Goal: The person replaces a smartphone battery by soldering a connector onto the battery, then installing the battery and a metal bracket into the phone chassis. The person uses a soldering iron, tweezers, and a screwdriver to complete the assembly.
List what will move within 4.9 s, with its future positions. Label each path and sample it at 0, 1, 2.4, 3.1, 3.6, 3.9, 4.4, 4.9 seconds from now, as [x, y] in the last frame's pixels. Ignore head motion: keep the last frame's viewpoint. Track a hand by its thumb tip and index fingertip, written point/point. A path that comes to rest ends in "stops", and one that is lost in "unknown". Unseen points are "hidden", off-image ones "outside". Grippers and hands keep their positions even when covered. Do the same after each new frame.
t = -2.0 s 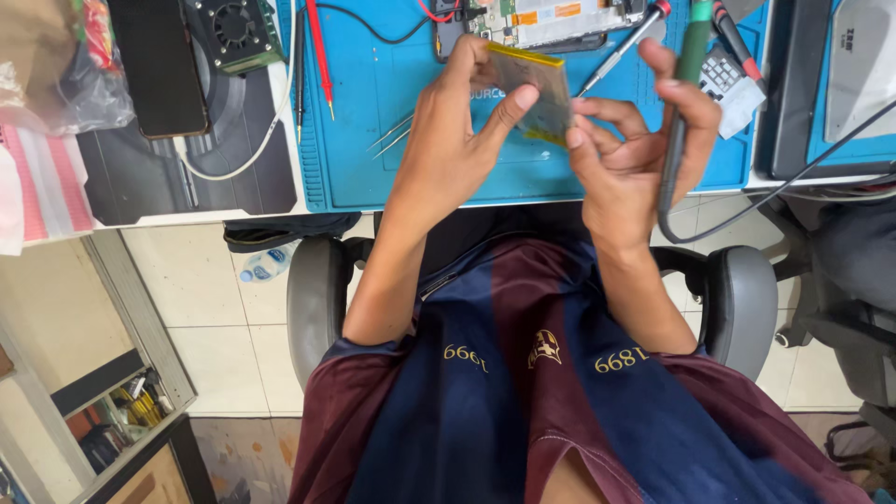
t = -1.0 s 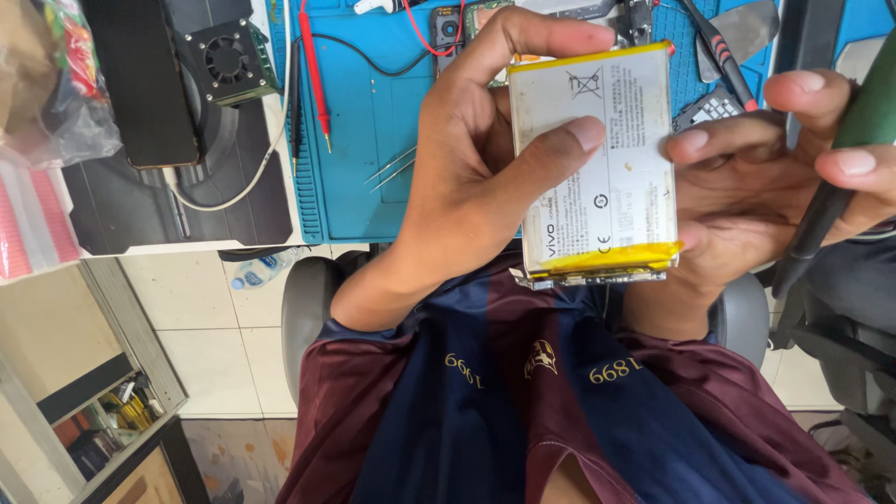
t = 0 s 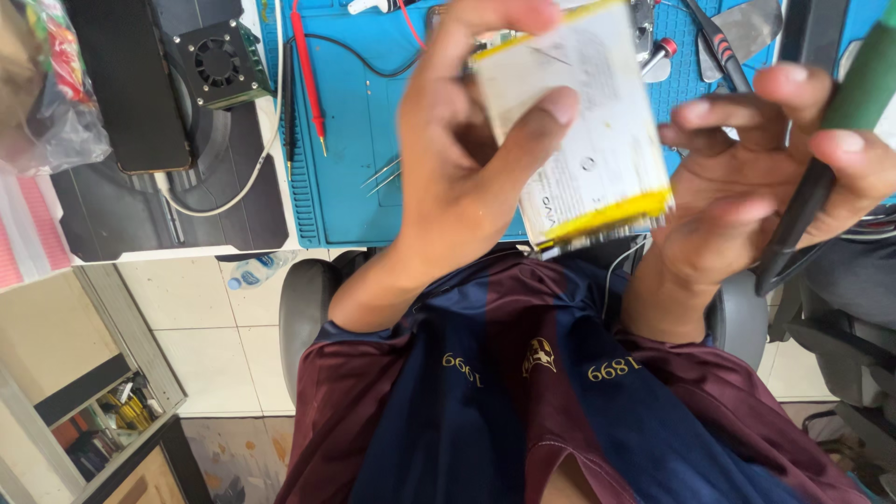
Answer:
silver phone battery with yellow tape: [574, 126] [508, 141] [516, 145] [512, 136] [540, 144] [531, 140] stops
soldering iron with green grip: [847, 126] [760, 263] [765, 254] [771, 256] [817, 222] [739, 210] [698, 200] [678, 200]
left hand: [563, 111]/[536, 43] [506, 174]/[419, 140] [515, 180]/[434, 145] [518, 152]/[442, 102] [540, 147]/[533, 106] [530, 146]/[525, 90] [477, 197]/[476, 168] [455, 180]/[466, 167]
right hand: [742, 208]/[839, 134] [752, 287]/[800, 248] [756, 274]/[800, 239] [768, 276]/[801, 241] [824, 244]/[835, 212] [743, 223]/[750, 192] [706, 211]/[708, 185] [677, 210]/[682, 183]

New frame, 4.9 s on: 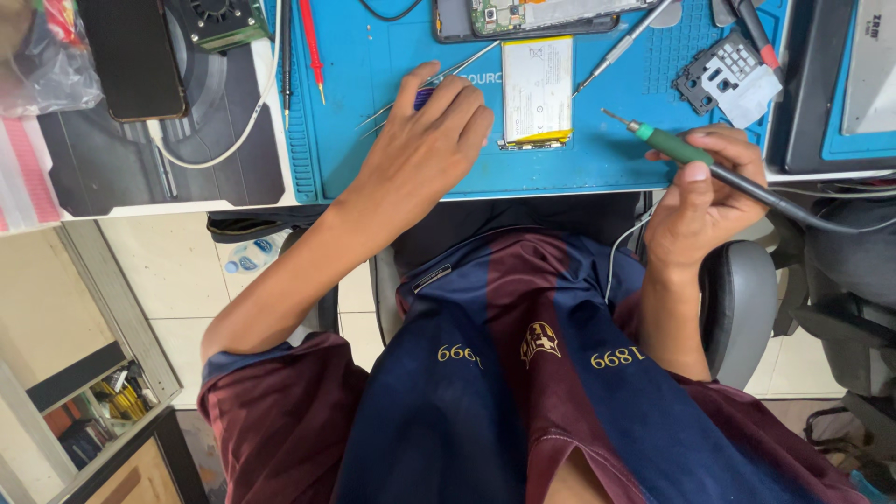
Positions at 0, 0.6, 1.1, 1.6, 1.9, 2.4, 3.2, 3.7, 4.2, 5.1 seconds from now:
soldering iron with green grip: [693, 157] [649, 185] [644, 186] [641, 185] [641, 186] [640, 187] stops
small solder wire spool: [427, 101] [444, 119] stops
left hand: [461, 139]/[473, 123] [531, 148]/[530, 137] [521, 141]/[527, 131] [524, 141]/[529, 130] stops
right hand: [692, 165]/[698, 139] [643, 180]/[651, 166] [635, 181]/[645, 168] [630, 180]/[642, 167] [629, 181]/[641, 166] [629, 180]/[639, 167] [627, 184]/[638, 171] stops

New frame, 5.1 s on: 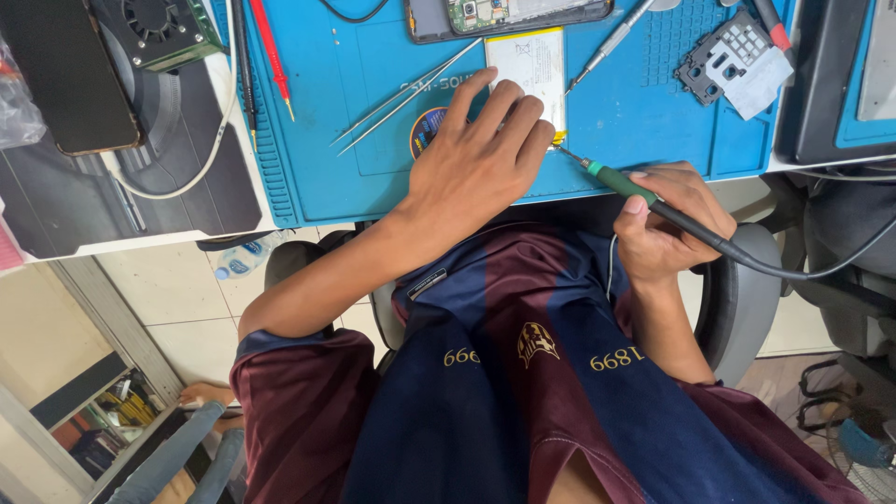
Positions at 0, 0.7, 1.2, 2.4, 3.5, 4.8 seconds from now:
soldering iron with green grip: [641, 196] [658, 192] [653, 194] [648, 193] [661, 192] [652, 194]
right hand: [629, 189]/[640, 174] [646, 191]/[655, 170] [641, 190]/[651, 173] [634, 187]/[646, 169] [650, 189]/[660, 169] [637, 189]/[649, 171]

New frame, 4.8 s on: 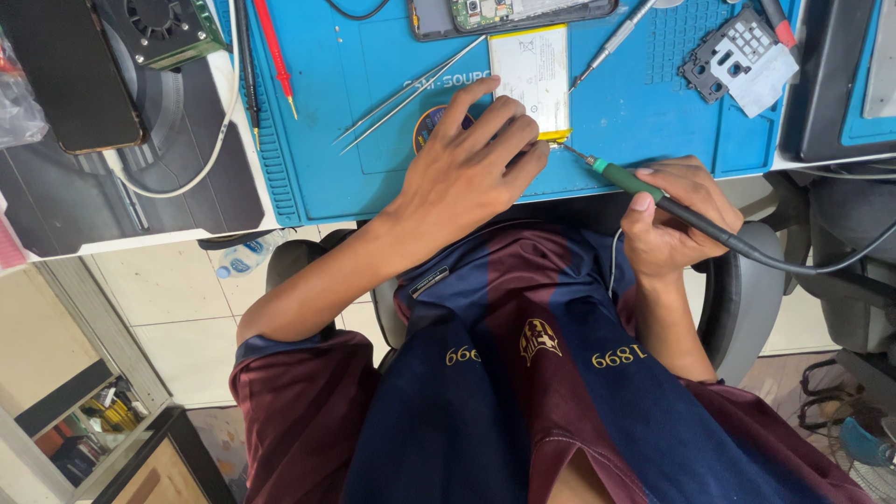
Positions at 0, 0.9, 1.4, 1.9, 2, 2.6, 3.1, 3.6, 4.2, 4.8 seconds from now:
soldering iron with green grip: [650, 193] [651, 194] [663, 191] [663, 192] [661, 194] [629, 211] [628, 209] [626, 208] [618, 220] [617, 219]
left hand: [523, 160]/[531, 146] [520, 161]/[530, 147] [521, 160]/[531, 146] [521, 162]/[532, 145] [520, 160]/[533, 143] [514, 172]/[528, 154] [513, 170]/[525, 155] [516, 171]/[525, 156] [517, 155]/[533, 135] [511, 156]/[525, 127]
right hand: [635, 188]/[647, 170] [639, 188]/[649, 170] [653, 189]/[662, 168] [653, 190]/[662, 169] [652, 192]/[658, 171] [617, 201]/[629, 183] [615, 199]/[625, 184] [612, 199]/[625, 183] [600, 215]/[616, 199] [600, 211]/[615, 196]

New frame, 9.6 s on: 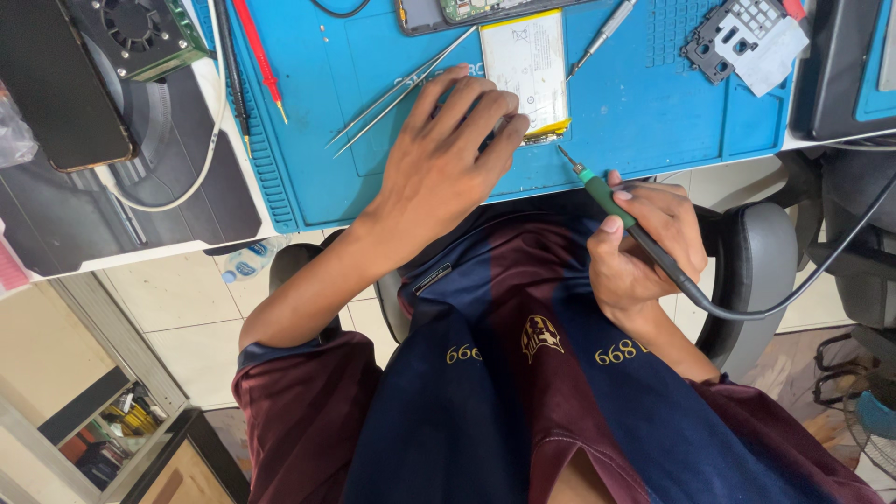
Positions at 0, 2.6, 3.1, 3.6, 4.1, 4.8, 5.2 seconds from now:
silver phone battery with yellow tape: [526, 74] [559, 57] [535, 63] outside [733, 66] [783, 94] [782, 103]
silver screwdriver with red cap: [610, 25] [610, 25] outside outside outside stops
left hand: [503, 147]/[514, 118] [527, 65]/[602, 35] [552, 53]/[600, 35] outside [750, 46]/[651, 30] outside outside
right hand: [602, 208]/[620, 191] outside outside outside [856, 16]/outside outside/[854, 12] [895, 52]/[885, 10]

